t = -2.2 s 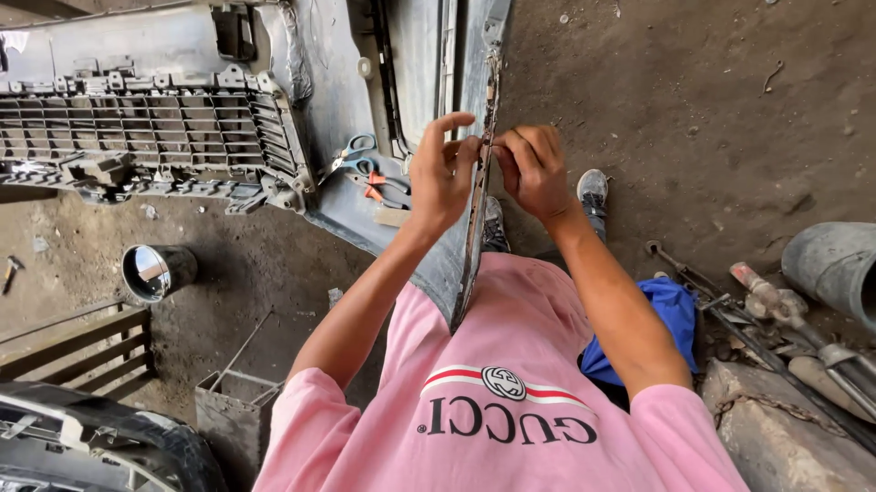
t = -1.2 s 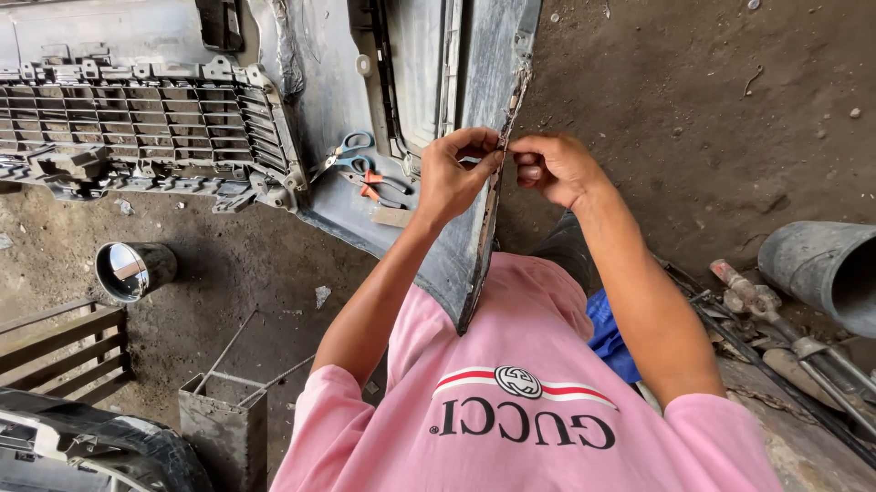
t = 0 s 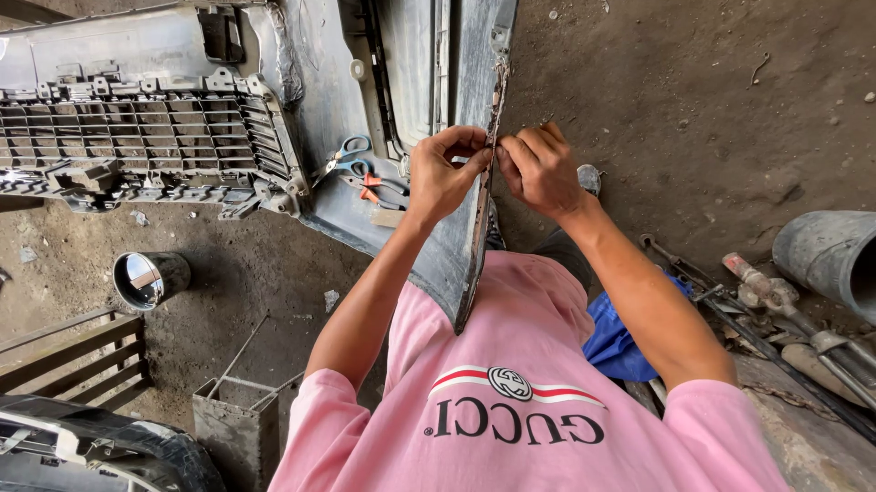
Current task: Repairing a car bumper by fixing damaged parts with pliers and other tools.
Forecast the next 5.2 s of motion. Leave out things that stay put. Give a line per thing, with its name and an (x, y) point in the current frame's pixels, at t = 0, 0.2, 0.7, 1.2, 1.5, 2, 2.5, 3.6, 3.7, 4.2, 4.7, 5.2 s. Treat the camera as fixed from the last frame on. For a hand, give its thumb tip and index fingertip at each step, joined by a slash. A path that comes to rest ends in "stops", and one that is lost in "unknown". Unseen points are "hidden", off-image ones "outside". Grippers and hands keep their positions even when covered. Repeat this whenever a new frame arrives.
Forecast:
right hand: (499, 150)/(504, 146) (502, 150)/(505, 150) (505, 141)/(516, 149) (507, 143)/(519, 153) (506, 143)/(517, 154) (505, 144)/(500, 157) (500, 153)/(503, 143) (509, 144)/(515, 153) (509, 143)/(516, 151) (503, 148)/(511, 143) (502, 153)/(504, 143) (510, 154)/(514, 163)

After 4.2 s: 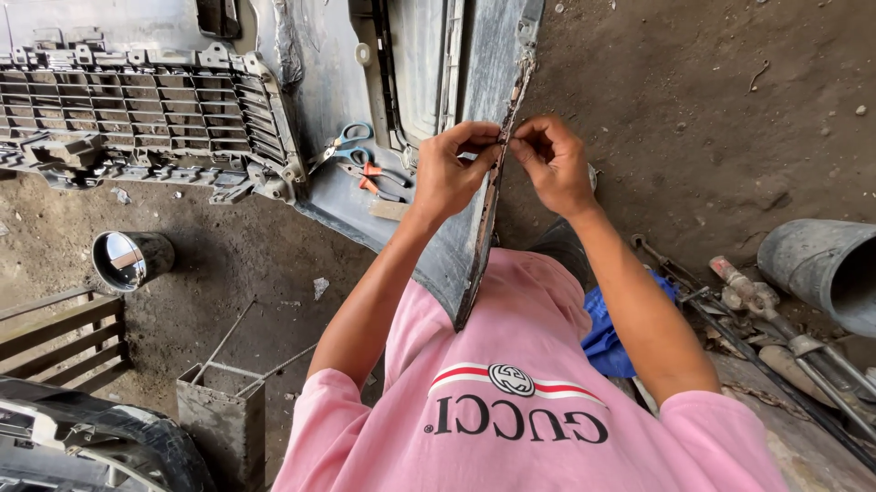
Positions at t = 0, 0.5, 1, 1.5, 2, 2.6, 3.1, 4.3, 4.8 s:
right hand: (512, 142)/(520, 137) (511, 147)/(514, 137) (518, 148)/(521, 158) (519, 143)/(520, 154) (514, 151)/(517, 141) stops

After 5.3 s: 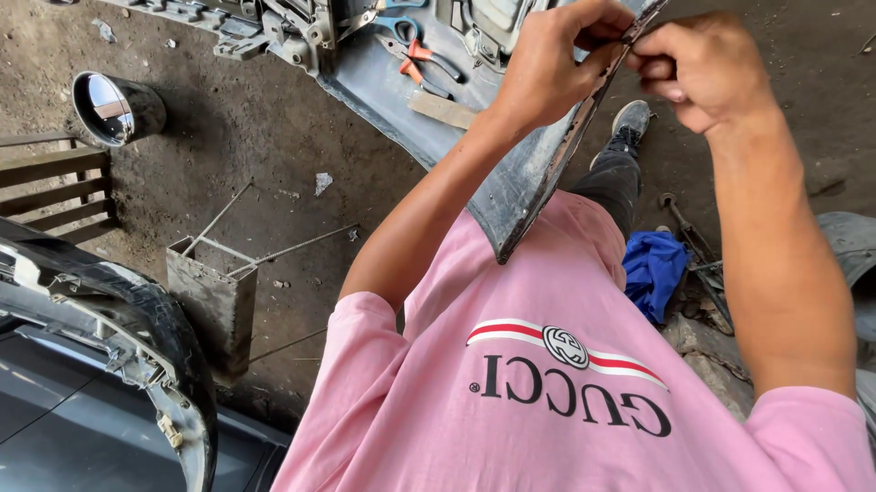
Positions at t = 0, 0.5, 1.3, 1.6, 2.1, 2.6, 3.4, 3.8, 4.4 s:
left hand: (617, 48)/(631, 18) (610, 51)/(622, 21) (609, 48)/(620, 20) (610, 49)/(621, 21) (613, 53)/(622, 27) (609, 50)/(620, 22) (677, 209)/(701, 164) (679, 442)/(696, 428) (656, 415)/(653, 405)
right hand: (647, 40)/(647, 60) (641, 54)/(630, 49) (632, 51)/(646, 35) (628, 53)/(643, 40) (639, 44)/(633, 54) (634, 59)/(653, 49) (636, 45)/(644, 36) (629, 48)/(634, 49) (634, 51)/(634, 71)

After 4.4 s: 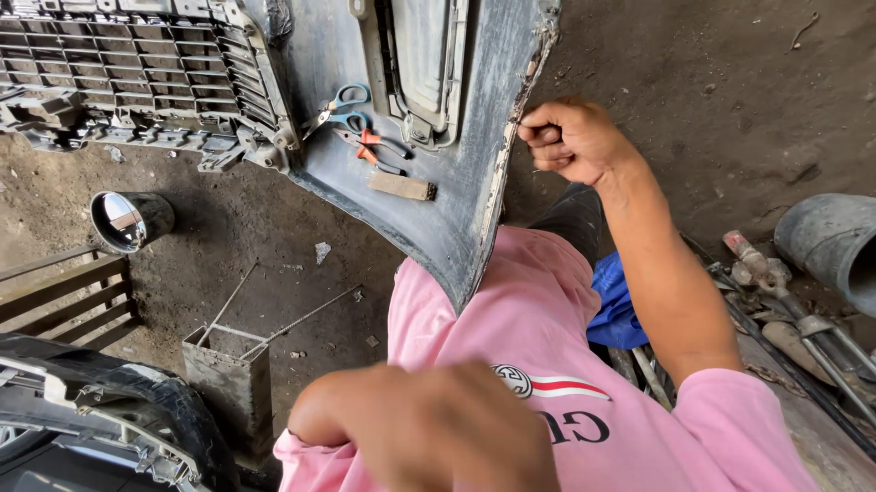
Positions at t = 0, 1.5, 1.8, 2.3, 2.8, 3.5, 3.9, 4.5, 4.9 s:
left hand: (527, 467)/(535, 455) (524, 137)/(521, 113) (519, 140)/(519, 110) (519, 141)/(520, 118) stops
right hand: (531, 118)/(535, 134) (537, 130)/(533, 120) (538, 129)/(535, 108) (533, 130)/(531, 137) (540, 131)/(534, 114) (529, 125)/(533, 115) (542, 118)/(539, 130) (532, 133)/(534, 123) (531, 127)/(533, 119)

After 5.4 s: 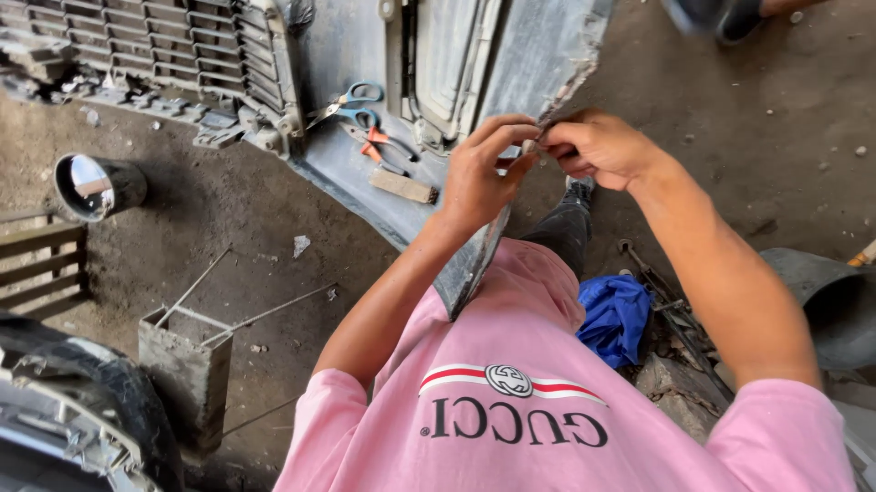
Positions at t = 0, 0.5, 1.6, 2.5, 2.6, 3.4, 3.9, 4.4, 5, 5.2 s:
orange-handled pliers: (372, 144) (372, 144) (326, 205) (624, 150) (621, 151) (611, 143) (612, 148) (609, 156) (615, 168) (621, 147)
left hand: (537, 157)/(540, 130) (377, 136)/(344, 146) (319, 189)/(285, 193) (558, 158)/(540, 148) (554, 151)/(544, 142) (558, 147)/(555, 139) (560, 146)/(555, 137) (560, 154)/(557, 146) (567, 155)/(565, 146) (572, 148)/(567, 138)
right hand: (550, 140)/(560, 146) (554, 148)/(556, 147) (653, 204)/(647, 180) (671, 152)/(632, 121) (667, 147)/(630, 120) (675, 134)/(635, 116) (661, 147)/(635, 118) (662, 155)/(632, 130) (628, 180)/(616, 156) (640, 159)/(631, 134)

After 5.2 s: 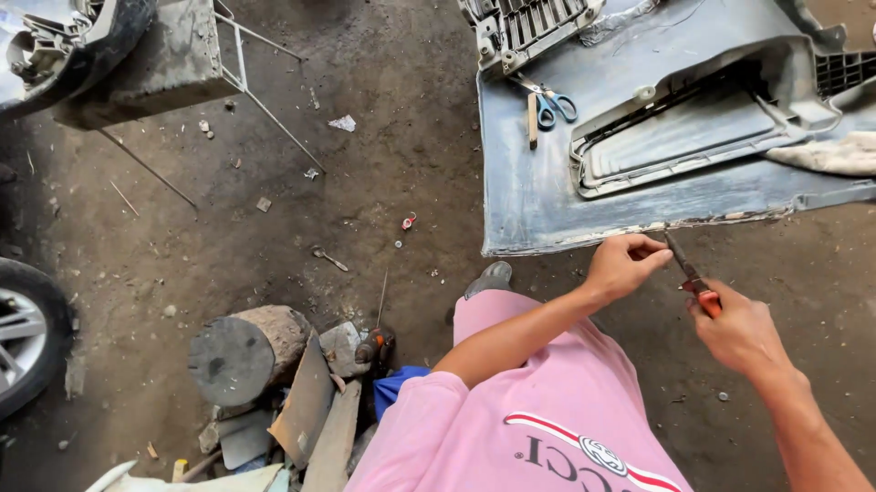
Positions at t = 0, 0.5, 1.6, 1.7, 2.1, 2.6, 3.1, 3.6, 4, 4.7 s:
orange-handled pliers: (695, 282) (733, 264) (683, 225) (692, 223) (753, 229) (776, 234) (768, 228) (742, 227) (775, 229) (719, 216)
left hand: (671, 250)/(667, 245) (684, 232)/(680, 231) (688, 231)/(675, 227) (690, 229)/(676, 224) (692, 226)/(681, 220) stops
right hand: (693, 301)/(700, 285) (740, 279)/(731, 258) (676, 241)/(661, 230) (692, 239)/(673, 230) (776, 243)/(760, 234) (794, 260)/(798, 244) (796, 248)/(813, 227) (799, 237)/(807, 235) (795, 244)/(831, 248) (709, 235)/(720, 223)

